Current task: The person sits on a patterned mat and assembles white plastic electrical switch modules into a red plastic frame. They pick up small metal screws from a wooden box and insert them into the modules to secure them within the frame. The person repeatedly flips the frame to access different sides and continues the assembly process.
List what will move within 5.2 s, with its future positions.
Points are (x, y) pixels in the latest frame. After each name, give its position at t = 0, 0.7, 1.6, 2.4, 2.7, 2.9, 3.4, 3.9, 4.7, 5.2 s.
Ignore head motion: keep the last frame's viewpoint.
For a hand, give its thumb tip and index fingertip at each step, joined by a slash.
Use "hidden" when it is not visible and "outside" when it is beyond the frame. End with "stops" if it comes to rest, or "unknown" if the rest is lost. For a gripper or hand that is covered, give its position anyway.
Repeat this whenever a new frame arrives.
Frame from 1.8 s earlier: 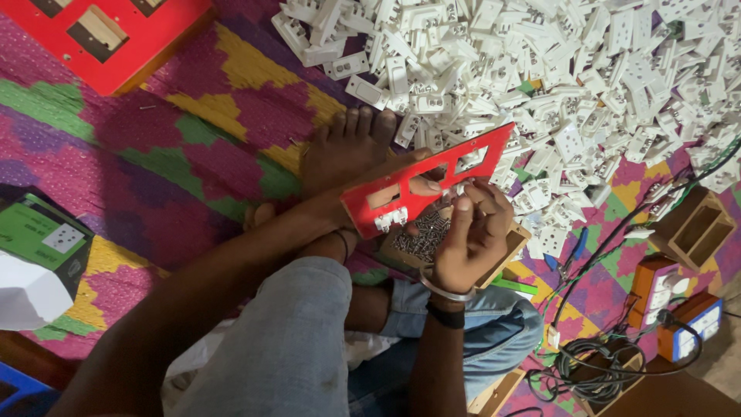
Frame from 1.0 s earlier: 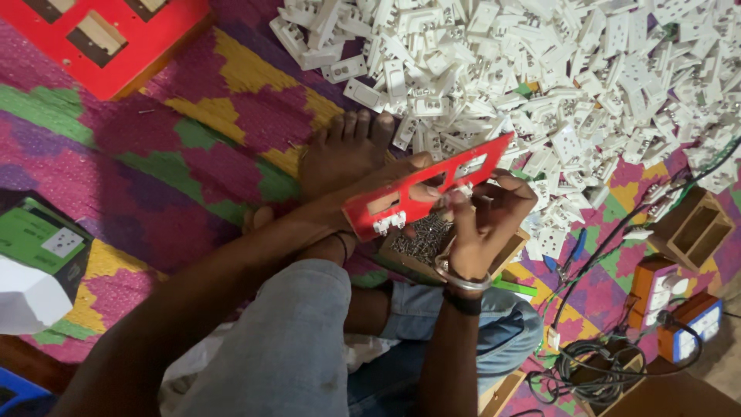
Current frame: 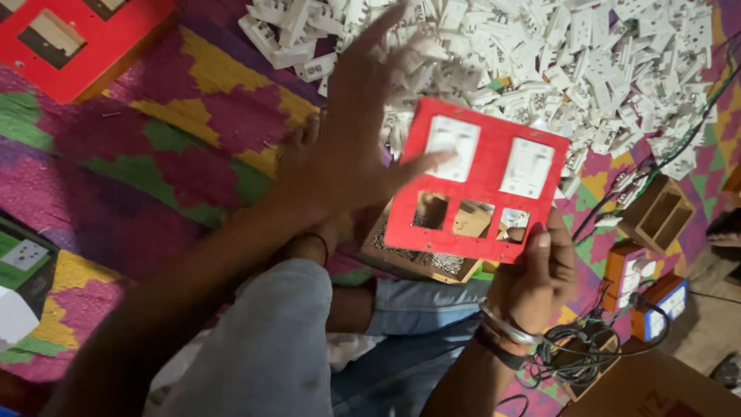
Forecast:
red switchboard frame: (477, 183) (423, 151) (429, 151) (425, 148) (424, 148) (424, 147) (427, 148) (420, 144) (422, 148) (423, 151)
white socket module: hidden (537, 135) (387, 179) (387, 177) (386, 176) (386, 177) (386, 178) (384, 175) (386, 178) (383, 181)
left hand: (454, 154)/(427, 46) (361, 168)/(376, 125) (369, 175)/(370, 125) (357, 166)/(370, 123) (365, 154)/(369, 123) (364, 150)/(368, 125) (366, 158)/(370, 125) (361, 154)/(366, 124) (360, 155)/(371, 126) (379, 154)/(365, 117)
right hand: (549, 232)/(552, 206) (541, 140)/(555, 135) (393, 202)/(412, 187) (414, 242)/(419, 226) (410, 231)/(409, 219) (393, 213)/(392, 204) (385, 203)/(389, 203) (390, 235)/(401, 221) (432, 228)/(423, 229) (399, 183)/(402, 176)

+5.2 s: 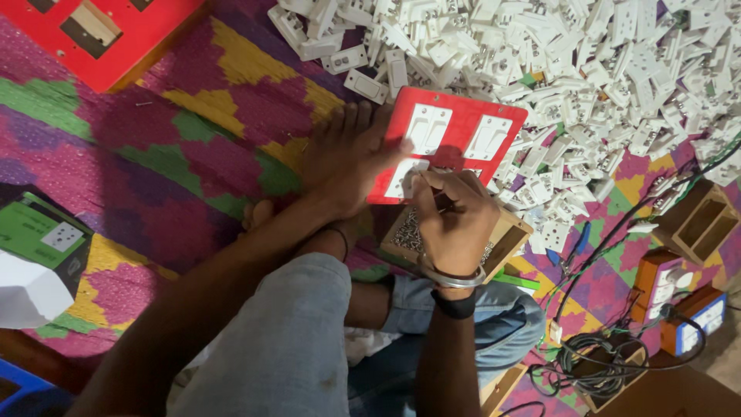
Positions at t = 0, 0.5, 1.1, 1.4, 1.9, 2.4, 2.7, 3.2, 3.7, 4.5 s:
red switchboard frame: (447, 147) (446, 149) (448, 149) (448, 150) (446, 148) (448, 144) (481, 160) (523, 169) (502, 152) (478, 148)
white socket module: (404, 177) (405, 179) (402, 179) (401, 181) (402, 180) (405, 176) (444, 190) (481, 183) (449, 149) (447, 147)
left hand: (401, 149)/(388, 110) (403, 162)/(389, 110) (402, 161)/(389, 110) (404, 161)/(389, 109) (405, 159)/(390, 105) (398, 159)/(389, 117) (416, 172)/(410, 122) (427, 199)/(477, 198) (413, 166)/(404, 132) (420, 162)/(406, 113)
right hand: (421, 180)/(424, 173) (427, 177)/(431, 175) (422, 179)/(426, 175) (416, 176)/(421, 176) (417, 171)/(420, 175) (457, 188)/(457, 197) (517, 210)/(513, 200) (588, 194)/(583, 187) (536, 124)/(538, 116) (457, 257)/(462, 252)

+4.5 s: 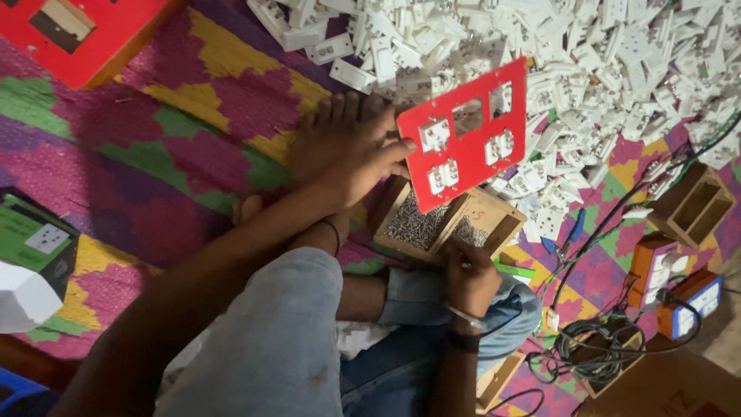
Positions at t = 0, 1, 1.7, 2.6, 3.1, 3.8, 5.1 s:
red switchboard frame: (465, 136) (465, 135) (461, 133) (454, 121) (453, 119) (455, 114) (469, 145)
white socket module: (434, 136) (434, 142) (429, 141) (427, 135) (426, 134) (426, 130) (435, 153)
left hand: (406, 152)/(391, 102) (403, 160)/(393, 105) (406, 161)/(395, 108) (403, 159)/(389, 104) (404, 155)/(384, 102) (403, 155)/(377, 105) (406, 172)/(405, 121)
right hand: (450, 248)/(454, 242) (446, 164)/(438, 163) (426, 165)/(434, 175) (417, 164)/(446, 154) (417, 165)/(452, 157) (415, 170)/(439, 169) (453, 149)/(455, 139)

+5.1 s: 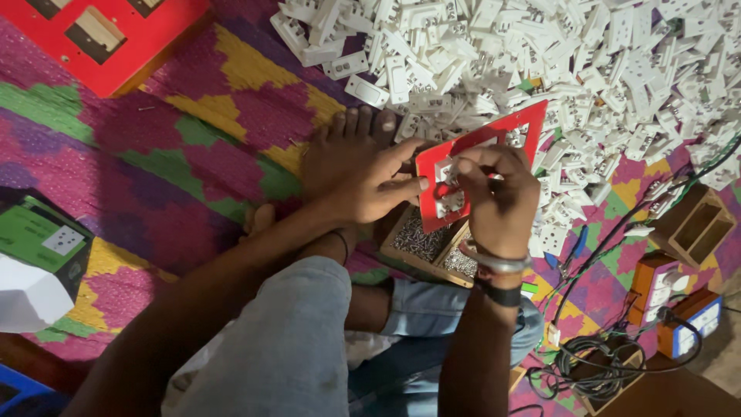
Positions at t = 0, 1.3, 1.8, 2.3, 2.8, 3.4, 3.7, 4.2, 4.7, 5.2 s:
red switchboard frame: (480, 166) (471, 167) (471, 167) (472, 167) (471, 169) (466, 167) (478, 171) (499, 185) (462, 159) (436, 140)
white socket module: (447, 171) (439, 173) hidden hidden hidden hidden hidden (452, 195) (413, 185) (400, 170)
left hand: (418, 189)/(419, 140) (419, 191)/(417, 138) (416, 189)/(411, 142) (415, 190)/(414, 140) (420, 191)/(422, 138) (417, 188)/(418, 144) (416, 191)/(422, 143) (432, 204)/(456, 173) (402, 186)/(398, 114) (385, 180)/(388, 117)
right hand: (465, 168)/(467, 159) (452, 159)/(455, 155) (448, 149)/(455, 159) (450, 155)/(456, 162) (458, 153)/(469, 161) (456, 155)/(473, 164) (456, 157)/(476, 163) (573, 184)/(554, 183) (502, 224)/(498, 206) (523, 162)/(537, 161)

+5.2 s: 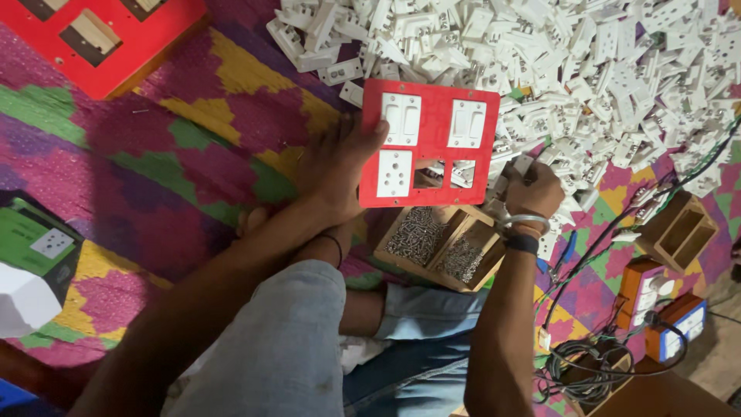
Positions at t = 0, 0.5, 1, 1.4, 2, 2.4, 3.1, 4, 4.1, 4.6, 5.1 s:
red switchboard frame: (428, 145) (435, 156) (442, 155) (441, 155) (435, 149) (433, 149) (437, 155) (437, 155) (438, 153) (437, 153) (432, 148)
white switch module: (523, 166) (497, 197) (429, 192) (426, 185) (425, 180) (422, 181) (424, 185) (425, 187) (426, 185) (426, 185) (423, 178)
white switch module: hidden hidden hidden hidden hidden (511, 190) (441, 190) (442, 187) (443, 185) (441, 184) (439, 179)
left hand: (379, 184)/(381, 122) (396, 153)/(378, 126) (394, 165)/(383, 128) (381, 191)/(393, 135) (374, 192)/(384, 126) (379, 190)/(390, 127) (388, 157)/(383, 128) (380, 185)/(394, 133) (376, 193)/(392, 136) (375, 188)/(394, 132) (378, 183)/(387, 127)
right hand: (513, 168)/(527, 167) (511, 206)/(508, 205) (435, 202)/(437, 207) (429, 194)/(435, 191) (528, 152)/(547, 142) (514, 207)/(521, 192) (447, 191)/(456, 174) (450, 188)/(455, 191) (448, 190)/(451, 194) (437, 192)/(454, 191) (456, 226)/(453, 224)

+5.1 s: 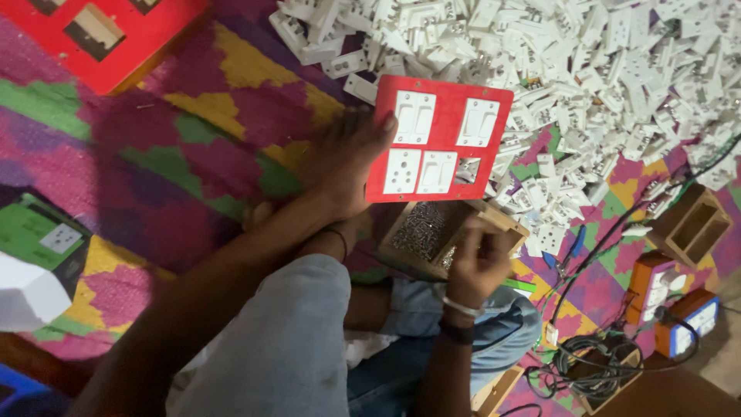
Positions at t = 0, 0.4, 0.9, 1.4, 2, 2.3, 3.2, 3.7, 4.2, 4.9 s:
right hand: (463, 220)/(460, 218) (425, 235)/(428, 226) (450, 220)/(454, 214) (448, 205)/(448, 198) (428, 223)/(436, 227) (423, 230)/(428, 226) (431, 205)/(431, 197) (430, 202)/(429, 219) (420, 229)/(427, 227) (450, 224)/(455, 225)

